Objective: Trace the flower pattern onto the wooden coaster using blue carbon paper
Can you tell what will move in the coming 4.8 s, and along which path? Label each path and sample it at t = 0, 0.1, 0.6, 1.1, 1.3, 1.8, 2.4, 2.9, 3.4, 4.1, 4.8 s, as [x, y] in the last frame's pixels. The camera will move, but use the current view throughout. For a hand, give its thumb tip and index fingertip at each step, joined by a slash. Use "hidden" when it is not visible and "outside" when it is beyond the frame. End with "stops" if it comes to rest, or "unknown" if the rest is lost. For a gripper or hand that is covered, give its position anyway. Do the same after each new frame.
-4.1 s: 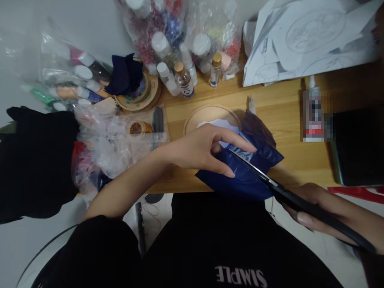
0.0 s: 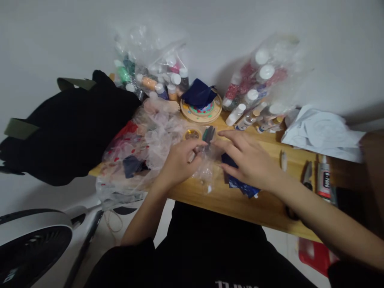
long blue carbon paper strip: [231, 164] [231, 164] [231, 164] [231, 164] [231, 164] [246, 168] [296, 126] [269, 147] [274, 150] [261, 174] [242, 176]
small clear plastic sleeve: [205, 170] [207, 170] [215, 171] [217, 181] [220, 176] [213, 173] [222, 171] [229, 178] [231, 179] [216, 164] [219, 156]
left hand: [198, 152]/[207, 147] [200, 154]/[206, 151] [223, 169]/[220, 157] [224, 171]/[221, 164] [213, 172]/[224, 163] [209, 170]/[211, 157] [215, 172]/[218, 158] [225, 179]/[225, 166] [227, 183]/[224, 155] [231, 143]/[231, 138] [237, 167]/[237, 160]
right hand: [221, 160]/[215, 141] [217, 158]/[211, 143] [229, 154]/[223, 156] [228, 159]/[229, 171] [247, 139]/[242, 145] [239, 148]/[234, 149] [325, 120]/[337, 116] [303, 140]/[307, 135] [307, 141]/[307, 132] [284, 154]/[278, 151] [259, 172]/[245, 176]

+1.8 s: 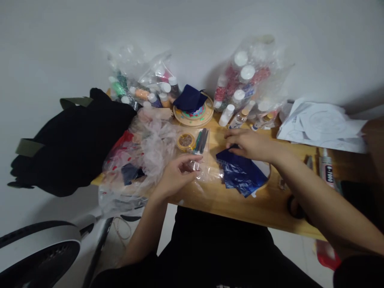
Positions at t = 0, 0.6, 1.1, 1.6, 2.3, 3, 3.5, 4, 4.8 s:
long blue carbon paper strip: [241, 167] [278, 122] [256, 146] [262, 148] [251, 173] [235, 176] [229, 179] [226, 180] [233, 182]
small clear plastic sleeve: [208, 175] [217, 172] [223, 178] [225, 180] [209, 166] [212, 158] [207, 157] [203, 158] [214, 164]
left hand: [201, 173]/[203, 159] [208, 174]/[211, 160] [216, 180]/[216, 167] [218, 184]/[215, 156] [217, 145]/[219, 140] [227, 167]/[228, 160] [225, 166]/[222, 157] [215, 168]/[226, 174] [211, 140]/[207, 140]
right hand: [232, 148]/[228, 149] [303, 114]/[317, 109] [284, 136]/[291, 131] [290, 137]/[291, 127] [268, 151]/[265, 149] [247, 171]/[237, 176] [238, 169]/[234, 164] [240, 173]/[232, 172] [252, 184]/[242, 187]

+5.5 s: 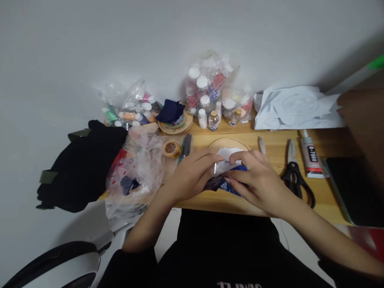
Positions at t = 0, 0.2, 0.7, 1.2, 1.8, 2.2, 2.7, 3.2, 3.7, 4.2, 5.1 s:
long blue carbon paper strip: [221, 178] [229, 178] [223, 189] [215, 194] [210, 195] [227, 170] [252, 162] [273, 161] [273, 161] [253, 159] [240, 150]
small clear plastic sleeve: [220, 167] [220, 169] [222, 173] [214, 170] [190, 192] [195, 187] [204, 185] [204, 185] [206, 185] [208, 188] [213, 189]
left hand: [212, 166]/[225, 162] [216, 175]/[231, 163] [208, 175]/[218, 178] [199, 176]/[208, 182] [198, 176]/[199, 182] [203, 164]/[207, 169] [221, 160]/[210, 168] [214, 162]/[213, 168] [213, 164]/[222, 159] [216, 166]/[224, 159] [224, 160]/[225, 165]
right hand: [228, 176]/[224, 179] [230, 183]/[224, 182] [231, 187]/[221, 181] [231, 187]/[228, 194] [215, 179]/[224, 187] [236, 161]/[235, 162] [268, 156]/[267, 157] [289, 156]/[290, 162] [289, 159]/[291, 159] [270, 161]/[270, 159] [249, 152]/[247, 155]

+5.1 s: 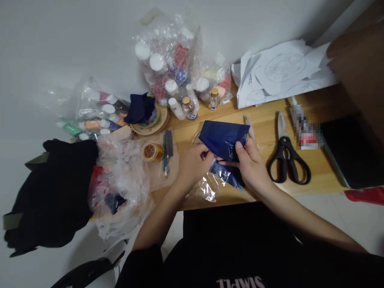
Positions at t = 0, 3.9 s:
long blue carbon paper strip: [224, 138] [205, 154]
small clear plastic sleeve: [205, 186] [182, 155]
left hand: [209, 152]/[212, 158] [199, 146]/[214, 140]
right hand: [234, 139]/[234, 141] [201, 148]/[216, 140]

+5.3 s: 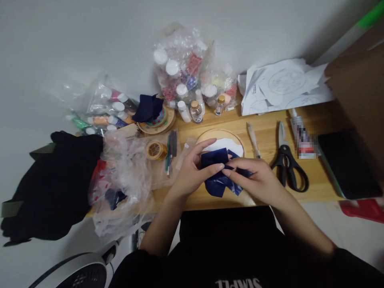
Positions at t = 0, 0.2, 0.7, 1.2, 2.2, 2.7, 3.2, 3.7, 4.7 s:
long blue carbon paper strip: [217, 168] [218, 169] [222, 170] [223, 172] [222, 170] [227, 169] [233, 170] [239, 166] [232, 168]
small clear plastic sleeve: [185, 156] [185, 156] [185, 156] [185, 156] [185, 156] [185, 156] [185, 156] [199, 167] [188, 156]
left hand: [226, 165]/[218, 142] [224, 164]/[225, 151] [228, 165]/[226, 153] [227, 164]/[226, 159] unknown
right hand: [224, 171]/[226, 179] [225, 170]/[224, 170] [233, 166]/[228, 166] [232, 161]/[232, 156] [232, 162]/[236, 167] [237, 161]/[240, 164] [236, 154]/[238, 156] [246, 147]/[248, 151] [239, 166]/[245, 170]

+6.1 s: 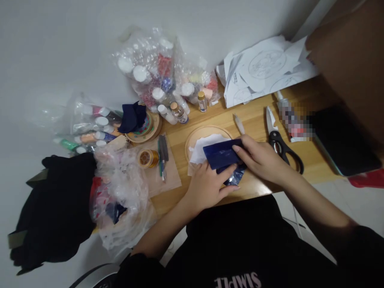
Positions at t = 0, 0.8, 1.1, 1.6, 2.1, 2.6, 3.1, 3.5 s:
long blue carbon paper strip: [223, 154] [209, 131] [226, 138] [227, 155] [227, 150] [229, 153] [233, 148] [228, 156]
small clear plastic sleeve: [197, 164] [198, 183] [199, 194] [201, 219] [206, 200] [201, 193] [205, 188] [204, 190]
right hand: [234, 149]/[242, 153] [222, 122]/[214, 121] [240, 133]/[228, 128] [240, 149]/[223, 137] [237, 147]/[242, 147] [240, 153]/[246, 152] [242, 147]/[250, 147] [241, 159]/[236, 154]

